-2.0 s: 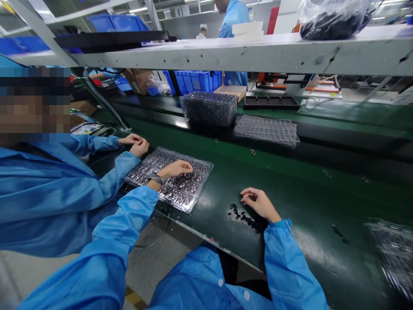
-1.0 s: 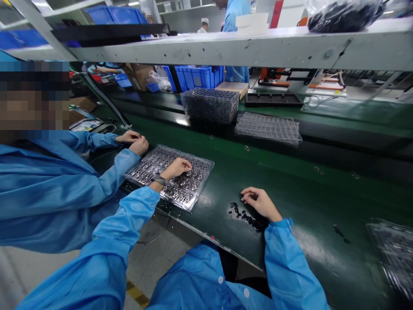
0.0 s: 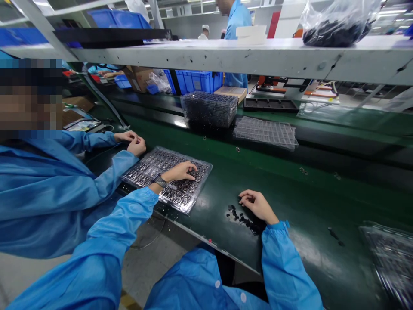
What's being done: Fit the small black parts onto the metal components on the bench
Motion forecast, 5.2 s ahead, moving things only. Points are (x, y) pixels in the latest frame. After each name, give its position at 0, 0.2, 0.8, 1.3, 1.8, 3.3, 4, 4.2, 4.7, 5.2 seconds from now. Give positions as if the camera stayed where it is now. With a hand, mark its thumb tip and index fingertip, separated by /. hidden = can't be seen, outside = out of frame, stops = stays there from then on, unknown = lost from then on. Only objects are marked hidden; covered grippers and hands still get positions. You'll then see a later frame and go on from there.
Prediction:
small silver metal component: (303, 171) (303, 171) (303, 171) (303, 171) hidden (261, 183) (261, 181) (262, 181) (261, 181) (261, 184)
left hand: (195, 179)/(197, 172) (196, 180)/(195, 173) (223, 160)/(219, 160) (265, 161)/(263, 161) (292, 167)/(289, 160) (264, 188)/(263, 183) (262, 187)/(262, 181) (263, 187)/(262, 181) (262, 187)/(262, 181) (264, 189)/(264, 189)
right hand: (242, 201)/(240, 198) (242, 202)/(239, 198) (243, 201)/(242, 199) (249, 200)/(244, 195) (261, 194)/(260, 189) (270, 187)/(272, 187) (269, 186)/(272, 187) (270, 186)/(272, 187) (268, 186)/(269, 186) (265, 187)/(268, 187)

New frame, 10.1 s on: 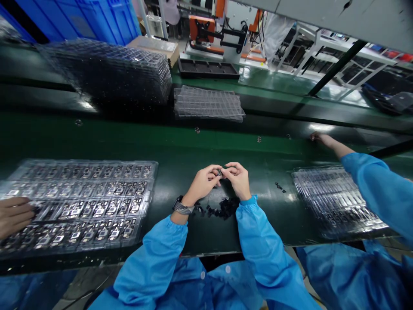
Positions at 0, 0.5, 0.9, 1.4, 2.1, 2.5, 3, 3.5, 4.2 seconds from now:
small silver metal component: (220, 171) (220, 171) (219, 172) (216, 174) (136, 177) (60, 198) (106, 192) hidden hidden
left hand: (222, 176)/(223, 170) (222, 176)/(222, 169) (223, 176)/(222, 169) (219, 182)/(217, 171) (144, 175)/(138, 171) (75, 187)/(66, 188) (109, 186)/(103, 191) (119, 170)/(114, 173) (228, 137)/(228, 134)
right hand: (222, 169)/(226, 167) (224, 169)/(225, 168) (221, 169)/(221, 174) (226, 166)/(221, 171) (216, 177)/(217, 181) (217, 177)/(217, 180) (217, 177)/(217, 180) (211, 187)/(212, 187) (208, 199)/(207, 194)

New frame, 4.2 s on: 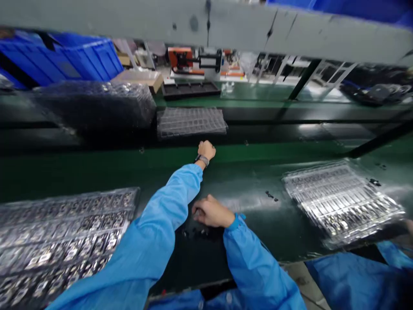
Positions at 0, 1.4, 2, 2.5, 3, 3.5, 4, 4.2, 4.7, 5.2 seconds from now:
small silver metal component: hidden (156, 197) (171, 202) (178, 200) (183, 203) (182, 205) (181, 206) (183, 206) (185, 208) hidden
left hand: (214, 151)/(213, 149) (183, 187)/(183, 183) (193, 194)/(193, 189) (198, 195)/(196, 189) (201, 198)/(201, 191) (201, 200)/(202, 193) (199, 201)/(201, 192) (201, 201)/(202, 193) (202, 203)/(203, 194) (135, 254)/(138, 238)
right hand: (195, 221)/(194, 216) (199, 232)/(196, 234) (204, 201)/(204, 198) (203, 195)/(205, 194) (202, 195)/(205, 194) (202, 197)/(206, 189) (204, 195)/(205, 197) (203, 194)/(205, 197) (203, 194)/(205, 196) (196, 210)/(198, 205)

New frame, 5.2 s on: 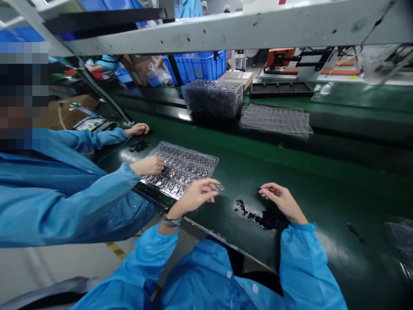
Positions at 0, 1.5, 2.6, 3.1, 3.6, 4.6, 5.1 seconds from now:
small silver metal component: (280, 145) (280, 145) (262, 138) (258, 145) (251, 167) (268, 174) (262, 175)
left hand: (219, 194)/(219, 186) (216, 152)/(214, 151) (258, 142)/(257, 139) (258, 147)/(261, 150) (256, 170)/(258, 172) (267, 179)/(266, 175) (265, 179)/(262, 177)
right hand: (263, 191)/(261, 190) (251, 206)/(252, 201) (268, 210)/(268, 209) (270, 209)/(269, 209) (265, 189)/(269, 191) (275, 180)/(277, 179) (274, 182)/(274, 182)

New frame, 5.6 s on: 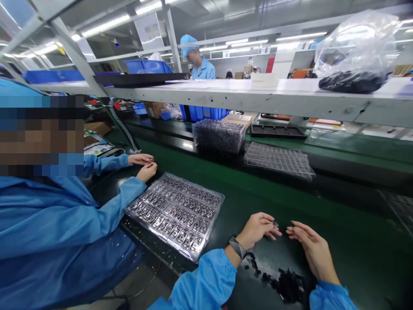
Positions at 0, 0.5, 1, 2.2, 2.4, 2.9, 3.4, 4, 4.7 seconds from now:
small silver metal component: (275, 225) (276, 224) (276, 226) (279, 225) (279, 227) (279, 229) (280, 231) (280, 230) (285, 231)
left hand: (279, 227)/(273, 221) (279, 226)/(274, 221) (279, 227)/(274, 222) (282, 230)/(278, 222) (284, 233)/(280, 222) (284, 235)/(282, 226) (285, 236)/(283, 228) (286, 237)/(284, 228) (288, 239)/(284, 229)
right hand: (294, 229)/(293, 224) (292, 228)/(293, 227) (290, 230)/(292, 228) (286, 231)/(289, 232) (286, 232)/(288, 232) (285, 231)/(288, 231) (285, 234)/(287, 231) (287, 232)/(288, 231) (287, 225)/(287, 238)

